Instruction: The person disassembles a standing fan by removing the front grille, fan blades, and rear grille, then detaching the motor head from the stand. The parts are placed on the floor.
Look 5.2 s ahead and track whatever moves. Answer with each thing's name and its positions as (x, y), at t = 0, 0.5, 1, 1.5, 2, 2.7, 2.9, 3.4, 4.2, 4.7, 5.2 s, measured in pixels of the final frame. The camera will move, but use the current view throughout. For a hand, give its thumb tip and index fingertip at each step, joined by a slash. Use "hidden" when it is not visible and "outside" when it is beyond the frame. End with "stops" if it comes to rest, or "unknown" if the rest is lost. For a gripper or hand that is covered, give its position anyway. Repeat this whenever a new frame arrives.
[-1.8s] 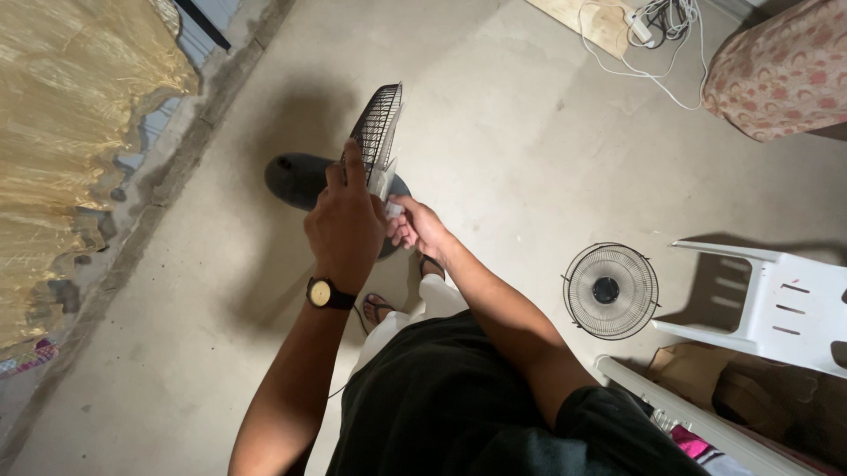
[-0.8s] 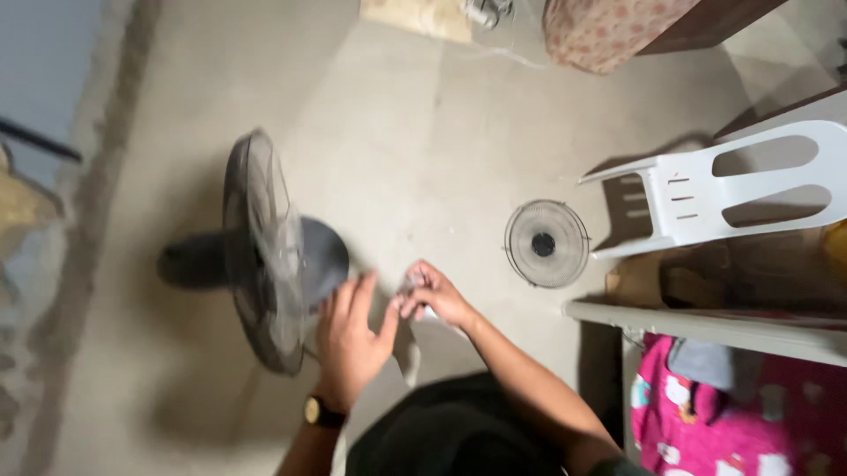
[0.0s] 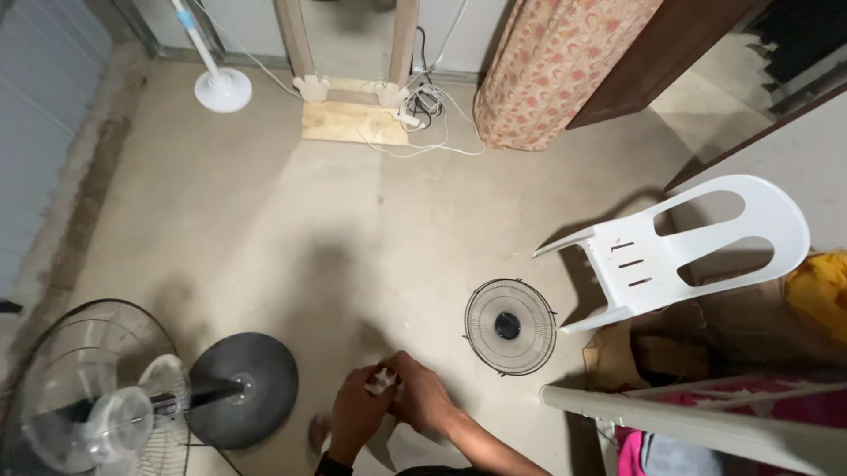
small translucent blade cap: (381, 381) (392, 340) (423, 306) (457, 295) (456, 286) stops
clear plastic fan blade: (119, 423) (119, 423) (119, 423) (119, 423) (119, 423) (119, 423) (119, 423) (119, 423) (109, 440) (129, 435) (123, 435)
left hand: (393, 383)/(378, 369) (405, 342)/(391, 331) (401, 314)/(391, 312) (429, 332)/(421, 335) (427, 313)/(421, 317) (424, 299)/(418, 303) (400, 298)/(396, 302) (282, 332)/(286, 338) (127, 415)/(146, 467) (134, 422)/(158, 455) (123, 422)/(141, 456)
right hand: (383, 400)/(387, 366) (394, 346)/(395, 328) (417, 313)/(428, 302) (452, 300)/(461, 291) (450, 292)/(460, 283) (455, 291)/(463, 286) (434, 263)/(439, 256) (347, 244)/(344, 236) (132, 297)/(116, 292) outside (3, 450)/outside

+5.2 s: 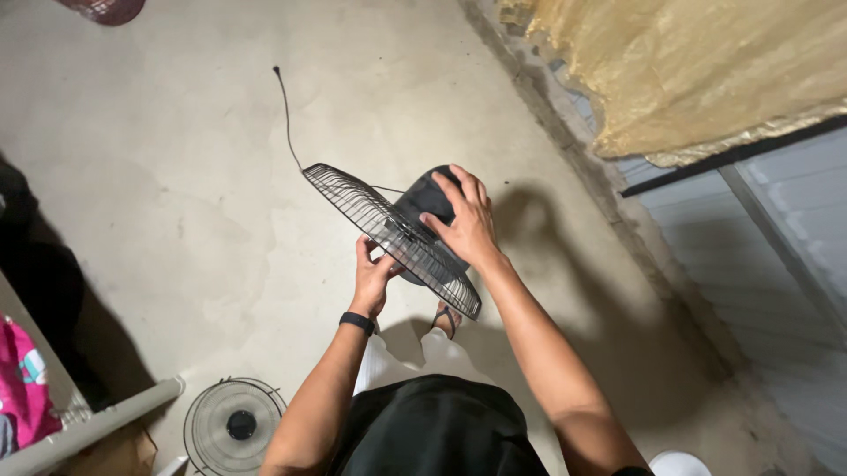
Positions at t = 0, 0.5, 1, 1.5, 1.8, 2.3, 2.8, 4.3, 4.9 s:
clear plastic fan blade: (384, 249) (380, 255) (343, 291) (304, 337) (300, 366) (284, 455) (284, 411) (267, 350) hidden
left hand: (395, 252)/(377, 233) (392, 262)/(368, 238) (342, 299)/(331, 276) (267, 361)/(294, 325) (265, 394)/(290, 360) outside/(264, 455) (290, 471)/(303, 445) (255, 367)/(253, 365) unknown
right hand: (425, 218)/(437, 177) (421, 215)/(430, 184) (424, 210)/(431, 179) (394, 304)/(400, 281) (311, 422)/(292, 389) outside/(285, 471) (308, 420)/(297, 403) (334, 378)/(335, 365) (333, 376)/(337, 363)

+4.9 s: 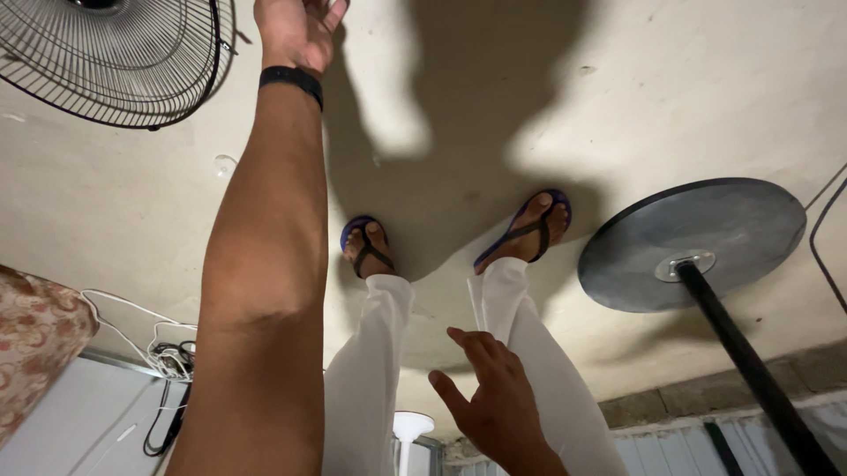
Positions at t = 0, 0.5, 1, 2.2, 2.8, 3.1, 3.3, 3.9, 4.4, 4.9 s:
right hand: (436, 379)/(454, 329) (426, 387)/(445, 337) (399, 470)/(420, 416) unknown

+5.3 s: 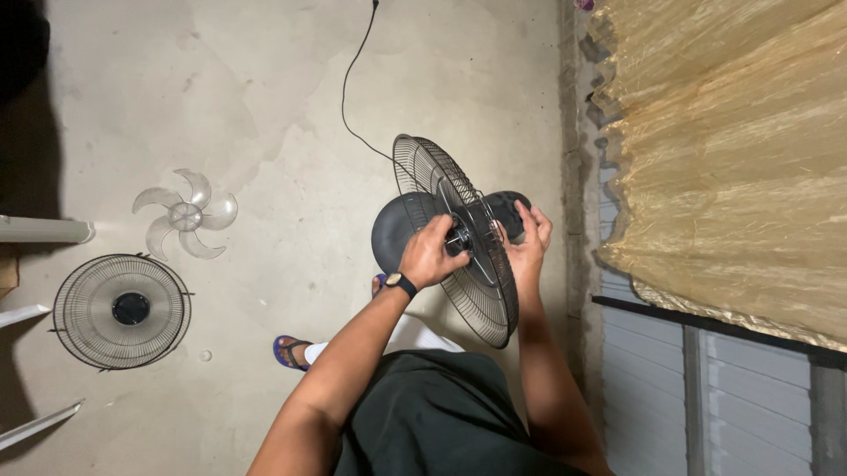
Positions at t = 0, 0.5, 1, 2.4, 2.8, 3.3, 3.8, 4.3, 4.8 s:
black plastic lock nut: (459, 238) (458, 236) (459, 242) (459, 239) (458, 235) (454, 242) (434, 248) (358, 274) (208, 374)
left hand: (466, 257)/(452, 229) (465, 248)/(448, 234) (463, 240)/(450, 238) (466, 256)/(459, 233) (467, 250)/(449, 236) (452, 238)/(449, 246) (432, 237)/(438, 254) (365, 255)/(395, 266) (267, 313)/(292, 332)
right hand: (496, 225)/(520, 204) (497, 227)/(520, 206) (497, 229)/(521, 207) (496, 229)/(519, 206) (498, 230)/(521, 209) (498, 228)/(521, 207) (496, 229)/(521, 207) (532, 223)/(557, 202) (296, 314)/(299, 296)

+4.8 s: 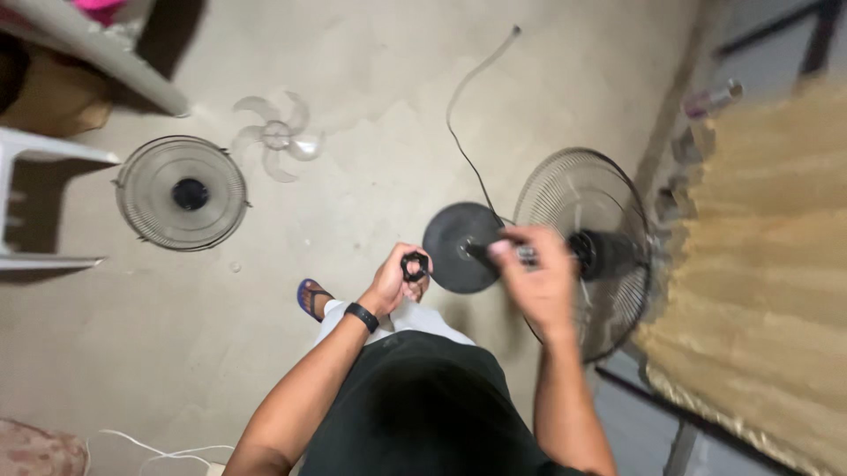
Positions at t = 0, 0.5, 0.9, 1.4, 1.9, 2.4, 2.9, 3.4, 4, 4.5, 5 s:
black plastic lock nut: (414, 266) (324, 294) (301, 315) (292, 273) (285, 244) (279, 222) (264, 235) (261, 233) stops
left hand: (412, 243)/(426, 268) (332, 266)/(354, 291) (317, 288)/(318, 320) (347, 274)/(329, 298) (343, 239)/(335, 263) (294, 230)/(288, 228) (274, 245)/(257, 239) (261, 243)/(253, 248) (284, 281)/(278, 290) (223, 292)/(230, 288) (214, 248)/(197, 246)
right hand: (500, 249)/(509, 235) (323, 298)/(319, 283) (310, 316)/(318, 311) (328, 274)/(319, 268) (337, 244)/(335, 241) (308, 236)/(307, 224) (304, 277)/(308, 272) (306, 261)/(311, 258) (314, 278)/(321, 276) (338, 248)/(340, 244) (412, 244)/(417, 239)

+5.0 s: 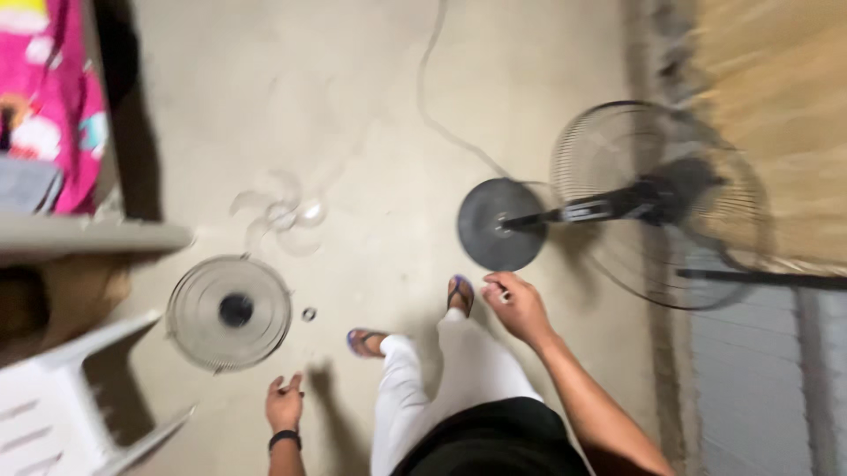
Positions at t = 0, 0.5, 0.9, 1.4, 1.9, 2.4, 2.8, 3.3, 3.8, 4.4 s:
black wire rear grille: (659, 202) (659, 202) (659, 202) (621, 200) (614, 205) (588, 226) (525, 213) (439, 260) (420, 272) (406, 255)
left hand: (300, 369)/(282, 373) (414, 317)/(393, 310) (546, 230)/(524, 205) (691, 135)/(712, 100) (690, 131)/(690, 120) (642, 141)/(642, 133) (590, 138)/(589, 107) (400, 271)/(359, 252) (357, 335)/(355, 327) (374, 334)/(361, 317)
right hand: (485, 287)/(486, 279) (702, 280)/(713, 273) (723, 282)/(775, 267) (695, 287)/(707, 280) (693, 293)/(698, 283) (676, 310)/(678, 299) (605, 306)/(609, 292) (506, 300)/(499, 303) (472, 316)/(465, 314) (469, 275)/(456, 263)

